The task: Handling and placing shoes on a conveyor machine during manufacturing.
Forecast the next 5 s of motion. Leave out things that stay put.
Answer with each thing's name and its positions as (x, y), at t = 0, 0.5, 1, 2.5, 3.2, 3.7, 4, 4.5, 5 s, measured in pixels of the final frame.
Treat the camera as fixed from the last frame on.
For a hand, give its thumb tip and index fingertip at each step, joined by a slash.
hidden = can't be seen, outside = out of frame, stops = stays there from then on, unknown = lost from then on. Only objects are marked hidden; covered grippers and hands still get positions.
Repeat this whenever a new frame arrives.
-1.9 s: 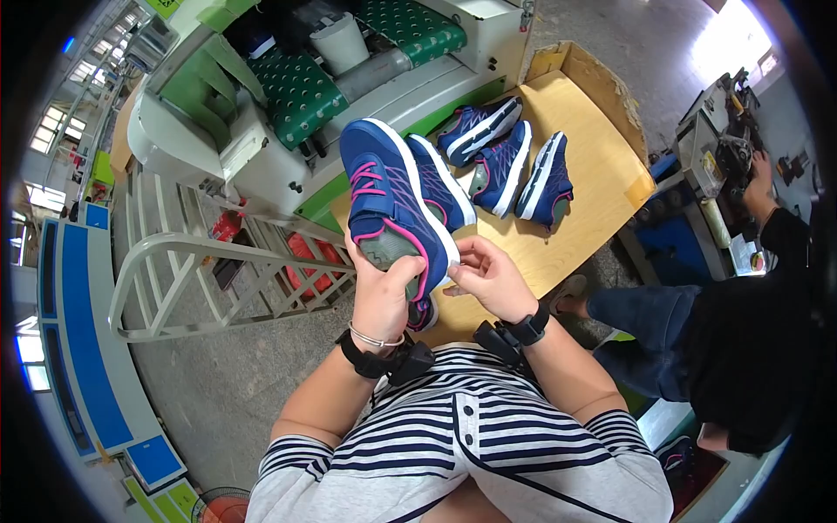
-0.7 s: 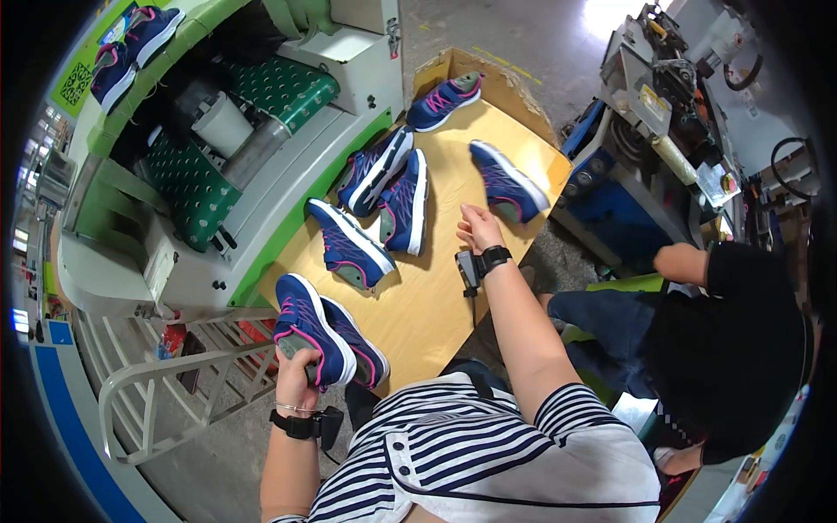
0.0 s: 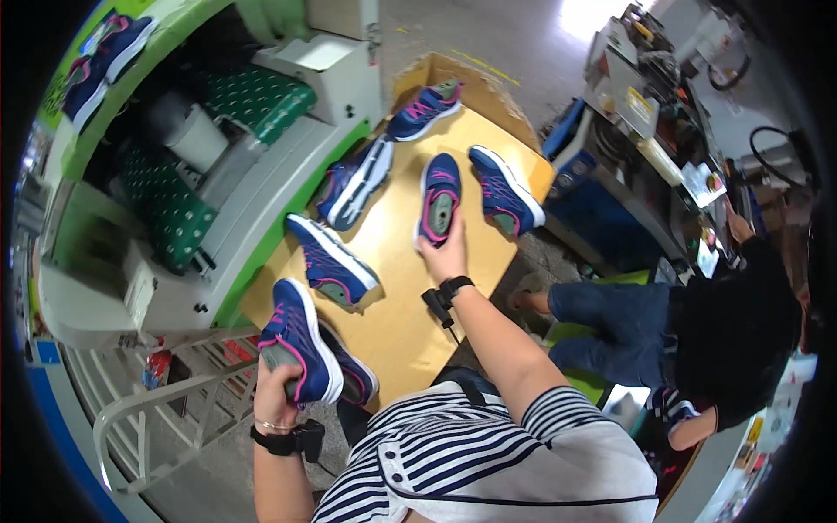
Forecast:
navy sneaker with pink laces: (299, 340) (154, 194) (131, 153) (131, 153) (131, 153) (131, 153) (131, 153) hidden hidden
navy sneaker with pink laces: (351, 369) (351, 369) (351, 369) (227, 355) (151, 193) stops
navy sneaker with pink laces: (331, 260) (331, 260) (331, 260) (331, 260) (331, 260) (331, 260) (333, 258) (334, 254) (338, 336)
navy sneaker with pink laces: (439, 200) (379, 148) (190, 82) (190, 82) (190, 82) (190, 82) (190, 82) hidden hidden
navy sneaker with pink laces: (505, 191) (505, 191) (505, 191) (333, 360) (286, 223) (227, 92) stops
navy sneaker with pink laces: hidden hidden hidden (369, 171) (369, 171) (369, 171) (433, 216) (420, 280) (418, 302)
left hand: (296, 369)/(286, 336) (160, 191)/(130, 199) (256, 360)/(245, 339) (258, 392)/(225, 352) (160, 241)/(159, 226) (316, 332)/(294, 312) (323, 269)/(297, 269) (331, 264)/(306, 266) (352, 350)/(311, 319)
right hand: (422, 239)/(461, 206) (419, 185)/(440, 139) (312, 165)/(317, 122) (371, 370)/(346, 334) (361, 238)/(364, 184) (310, 178)/(319, 142) (445, 252)/(471, 219) (434, 323)/(457, 281) (431, 326)/(444, 280)

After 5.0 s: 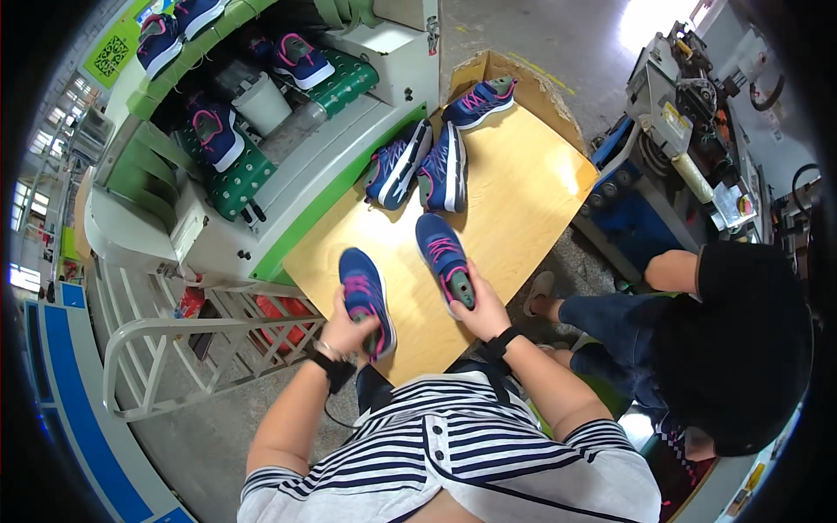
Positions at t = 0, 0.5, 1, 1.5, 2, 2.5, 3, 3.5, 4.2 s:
navy sneaker with pink laces: (365, 301) (376, 331) (379, 332) (379, 332) (379, 332) (379, 332) (375, 330) (380, 328) (385, 331)
navy sneaker with pink laces: (446, 264) (386, 299) (386, 299) (386, 299) (388, 258) (290, 50) (282, 68) stops
navy sneaker with pink laces: (443, 169) (441, 168) (500, 185) (327, 232) (207, 174) (188, 159) stops
navy sneaker with pink laces: hidden hidden hidden hidden hidden hidden (378, 235) (403, 235) (344, 241)
left hand: (376, 319)/(340, 286) (371, 349)/(356, 326) (339, 347)/(330, 329) (324, 256)/(376, 231) (216, 200)/(254, 175) (395, 326)/(377, 293) (405, 344)/(363, 302) (402, 339)/(346, 297) (336, 241)/(377, 229)
right hand: (457, 303)/(473, 260) (396, 220)/(409, 175) (499, 207)/(517, 188) (405, 334)/(415, 249) (428, 267)/(435, 228) (318, 75)/(330, 33) (442, 350)/(440, 339) (399, 255)/(433, 240) (396, 272)/(413, 218)

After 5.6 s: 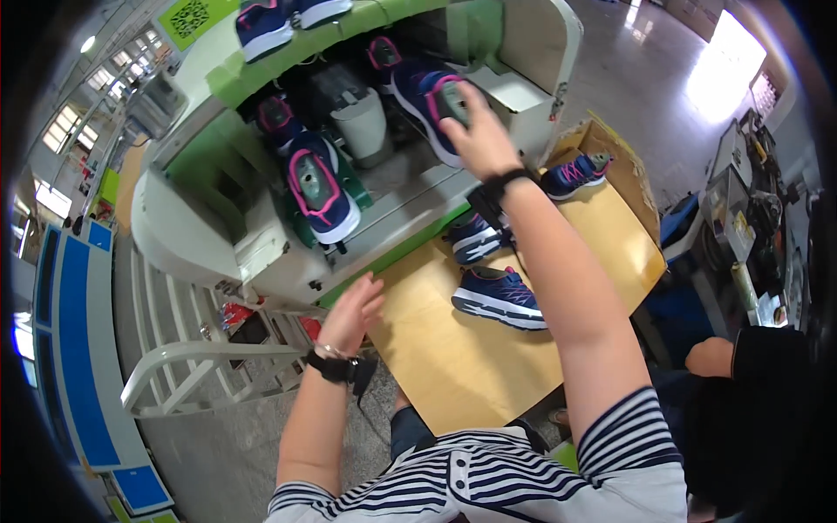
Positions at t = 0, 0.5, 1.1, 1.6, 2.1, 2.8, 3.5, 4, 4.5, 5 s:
navy sneaker with pink laces: (434, 107) (370, 72) stops
navy sneaker with pink laces: (477, 237) (477, 237) (477, 237) (486, 235) (491, 323) (491, 323) (486, 320) (463, 370) (314, 167) (301, 165)
navy sneaker with pink laces: (575, 175) (575, 175) (575, 175) (575, 175) (562, 171) (493, 234) (479, 262) (479, 262) (479, 262) (487, 271)
navy sneaker with pink laces: (498, 298) (501, 304) (469, 368) (373, 335) (390, 319) (392, 319) (410, 337) stops
navy sneaker with pink laces: hidden hidden hidden hidden hidden hidden (565, 347) (565, 334) (397, 109) (397, 106)
left hand: (364, 280)/(371, 277) (419, 354)/(409, 338) (454, 382)/(446, 341) (375, 352)/(345, 339) (397, 349)/(365, 330) (406, 349)/(373, 325) (505, 336)/(449, 303) (450, 380)/(457, 344) (314, 143)/(286, 145) (397, 351)/(383, 324)
right hand: (447, 121)/(465, 87) (511, 346)/(527, 299) (487, 362)/(465, 342) (509, 231)/(505, 216) (554, 207)/(552, 201) (512, 246)/(518, 227) (556, 350)/(578, 337) (569, 348)/(588, 321) (431, 108)/(454, 72) (511, 290)/(519, 254)

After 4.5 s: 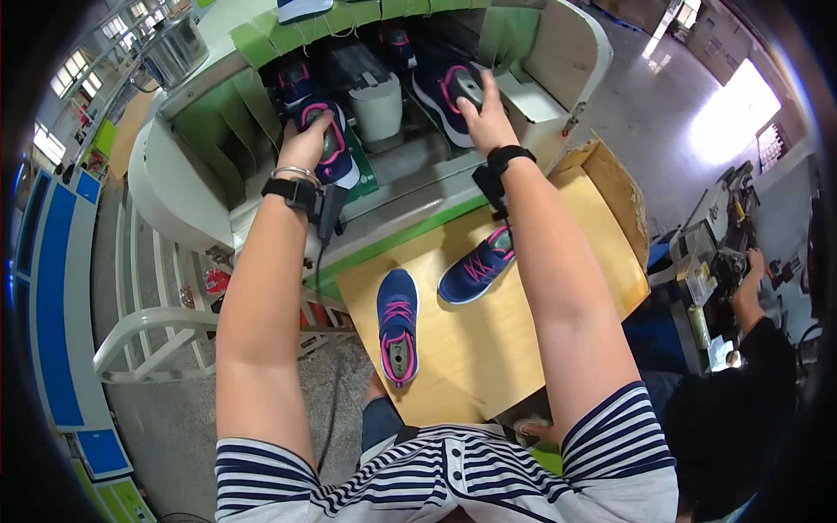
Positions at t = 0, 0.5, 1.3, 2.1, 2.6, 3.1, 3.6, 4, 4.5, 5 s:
navy sneaker with pink laces: (327, 141) (315, 137) (352, 180) (407, 296) (404, 322) (421, 337) (414, 345) (410, 338) (418, 342) (421, 328)
navy sneaker with pink laces: (476, 267) (483, 272) (456, 382) (447, 381) stops
left hand: (334, 116)/(302, 114) (384, 340)/(374, 311) (344, 210)/(331, 173) (456, 377)/(358, 333) (451, 405)/(354, 371) (451, 415)/(369, 359) (422, 397)/(364, 330) (437, 398)/(354, 347) (424, 396)/(360, 333) (439, 395)/(361, 340)
right hand: (456, 104)/(485, 73) (501, 294)/(513, 260) (467, 389)/(462, 374) (468, 351)/(445, 333) (459, 373)/(438, 348) (463, 384)/(445, 366) (447, 397)/(432, 377) (450, 386)/(438, 372) (456, 395)/(439, 376) (452, 386)/(439, 372)

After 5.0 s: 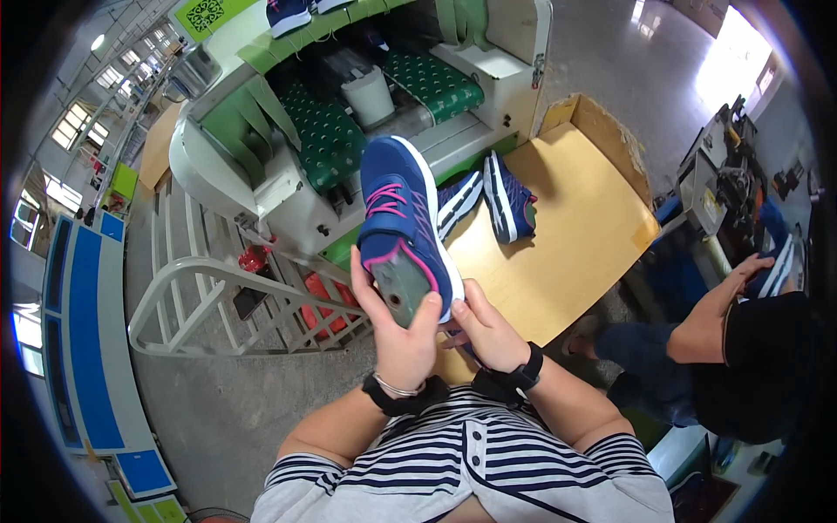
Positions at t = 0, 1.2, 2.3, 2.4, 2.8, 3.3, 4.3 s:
navy sneaker with pink laces: (407, 233) (382, 196) (293, 84) (293, 84) hidden hidden hidden
navy sneaker with pink laces: (470, 338) (470, 338) (470, 338) (470, 338) (482, 323) (466, 274) (374, 163)
navy sneaker with pink laces: (507, 197) (507, 197) (507, 197) (507, 197) (507, 197) (503, 185) (465, 90)
left hand: (433, 297)/(356, 248) (368, 231)/(353, 193) (395, 299)/(390, 276) (400, 321)/(386, 297) (411, 314)/(383, 287) (444, 321)/(423, 273) (376, 185)/(342, 149)
right hand: (453, 301)/(442, 293) (495, 301)/(486, 302) (523, 322)/(526, 315) (515, 325)/(524, 308) (496, 341)/(501, 299) (494, 225)/(530, 194) (498, 119)/(520, 95)

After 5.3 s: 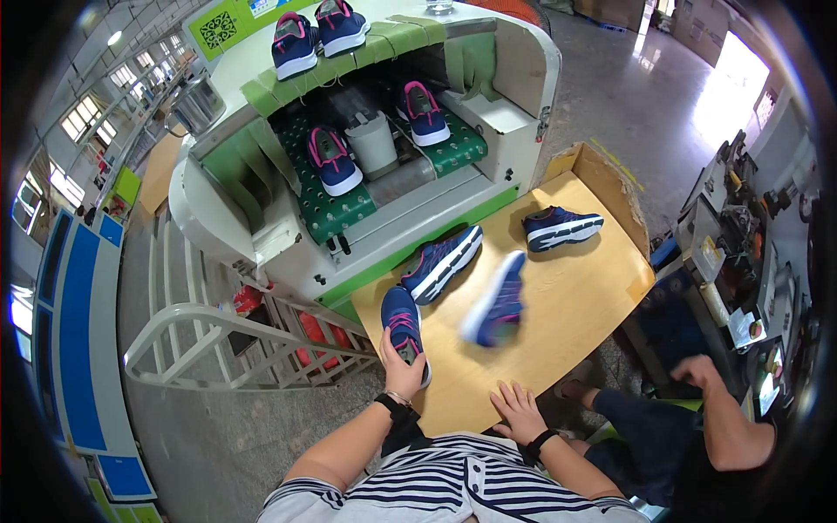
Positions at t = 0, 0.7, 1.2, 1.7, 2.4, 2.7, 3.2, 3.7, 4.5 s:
navy sneaker with pink laces: (333, 160) (331, 142) (339, 183) (402, 250) (414, 280) (422, 288) (421, 304) (418, 308) (294, 137)
left hand: (423, 355)/(385, 329) (347, 127)/(296, 129) (337, 195)/(328, 182) (419, 321)/(363, 281) (423, 342)/(384, 299) (433, 344)/(393, 303) (428, 349)/(397, 311) (429, 356)/(392, 321) (311, 139)/(300, 125)

